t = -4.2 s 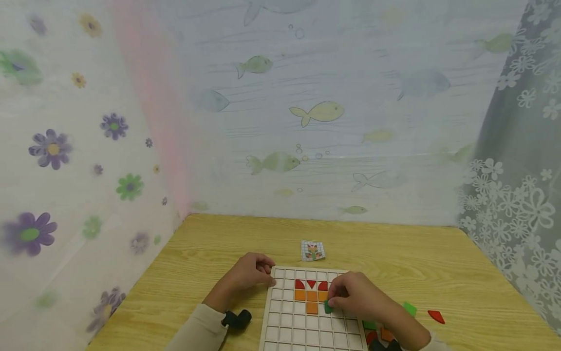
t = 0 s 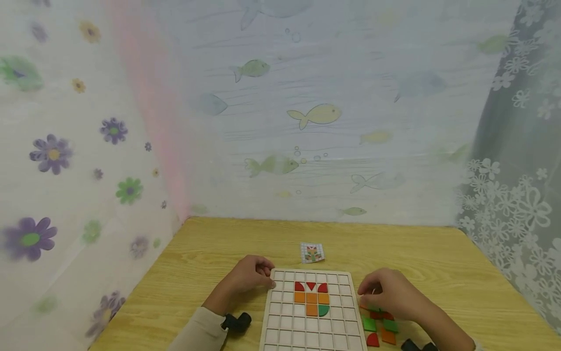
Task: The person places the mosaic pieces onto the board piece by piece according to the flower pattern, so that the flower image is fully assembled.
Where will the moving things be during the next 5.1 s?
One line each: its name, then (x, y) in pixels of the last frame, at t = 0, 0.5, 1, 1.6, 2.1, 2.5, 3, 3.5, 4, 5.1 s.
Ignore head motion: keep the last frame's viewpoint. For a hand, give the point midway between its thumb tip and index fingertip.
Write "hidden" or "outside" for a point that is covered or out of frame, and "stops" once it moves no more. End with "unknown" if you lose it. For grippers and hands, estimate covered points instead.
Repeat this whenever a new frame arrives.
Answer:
dark green quarter-circle tile: (385, 307) (385, 307) (383, 306) (380, 299) (367, 291) (359, 289) (347, 283) (337, 288) (326, 293) (305, 304)
right hand: (355, 299) (374, 299) (378, 305) (375, 297) (362, 291) (353, 288) (342, 283) (331, 286) (321, 288) (302, 296)

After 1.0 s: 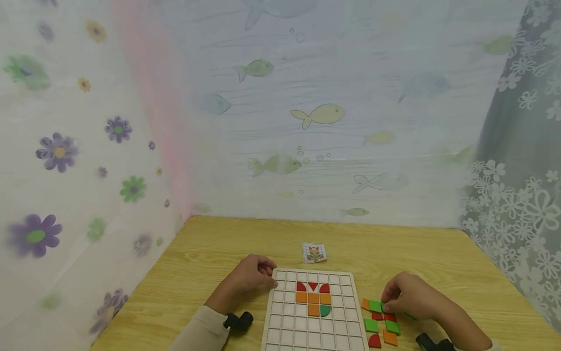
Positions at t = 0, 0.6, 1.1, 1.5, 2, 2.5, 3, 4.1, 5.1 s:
dark green quarter-circle tile: (386, 307) (382, 300) (370, 292) (362, 290) (350, 284) (339, 288) (328, 294) (307, 304) (301, 308)
right hand: (380, 306) (377, 298) (364, 292) (356, 289) (344, 284) (333, 286) (323, 288) (304, 296) (296, 301)

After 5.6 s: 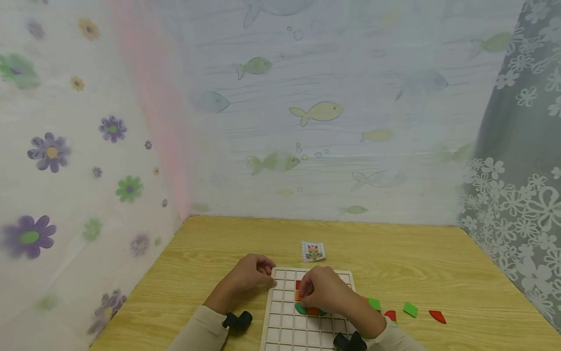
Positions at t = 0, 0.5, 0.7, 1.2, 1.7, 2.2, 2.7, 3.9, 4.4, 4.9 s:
left hand: (273, 275) (273, 275) (273, 275) (273, 276) (274, 276) (273, 276) (275, 276) (281, 290) stops
right hand: (296, 302) (296, 303) (297, 303) (298, 303) (302, 299) (317, 297) (340, 295) (377, 288) (384, 291) (394, 294)

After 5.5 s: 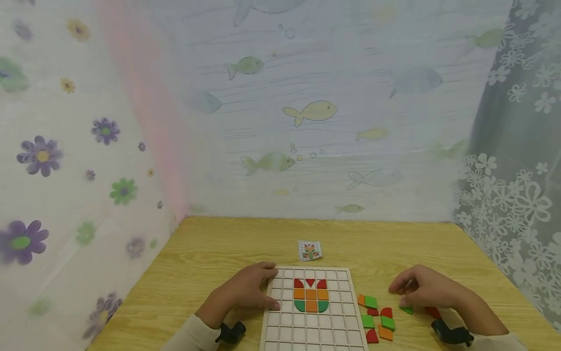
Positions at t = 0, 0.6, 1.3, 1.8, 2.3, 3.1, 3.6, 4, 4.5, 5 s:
light green square tile: (407, 309) (407, 309) (407, 309) (400, 304) (384, 300) (362, 303) (350, 309) (344, 315) (339, 319) (337, 320)
right hand: (392, 296) (410, 300) (414, 306) (400, 305) (383, 301) (359, 304) (349, 310) (341, 316) (338, 319) (336, 320)

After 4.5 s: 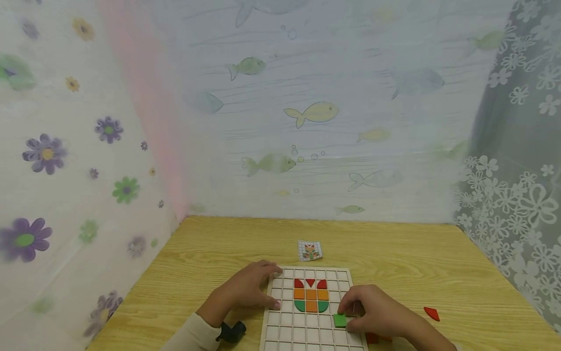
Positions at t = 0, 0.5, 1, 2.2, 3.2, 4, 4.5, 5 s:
red quarter-circle tile: (387, 313) (387, 313) (387, 313) (387, 313) (387, 313) (386, 311) (371, 306) (351, 306)
right hand: (338, 320) (337, 321) (338, 317) (393, 298) (384, 311) (381, 311) (367, 304) (347, 303)

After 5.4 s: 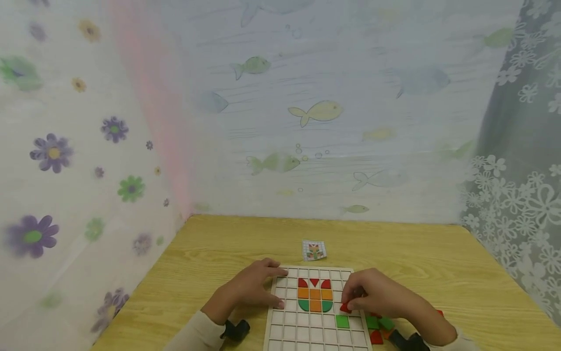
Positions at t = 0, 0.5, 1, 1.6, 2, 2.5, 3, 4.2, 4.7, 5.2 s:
red quarter-circle tile: (345, 308) (333, 313) (329, 315) (329, 322) stops
right hand: (340, 304) (329, 308) (324, 311) (324, 317) (325, 317) (344, 293) (359, 297) (372, 303) (369, 304) (364, 300)

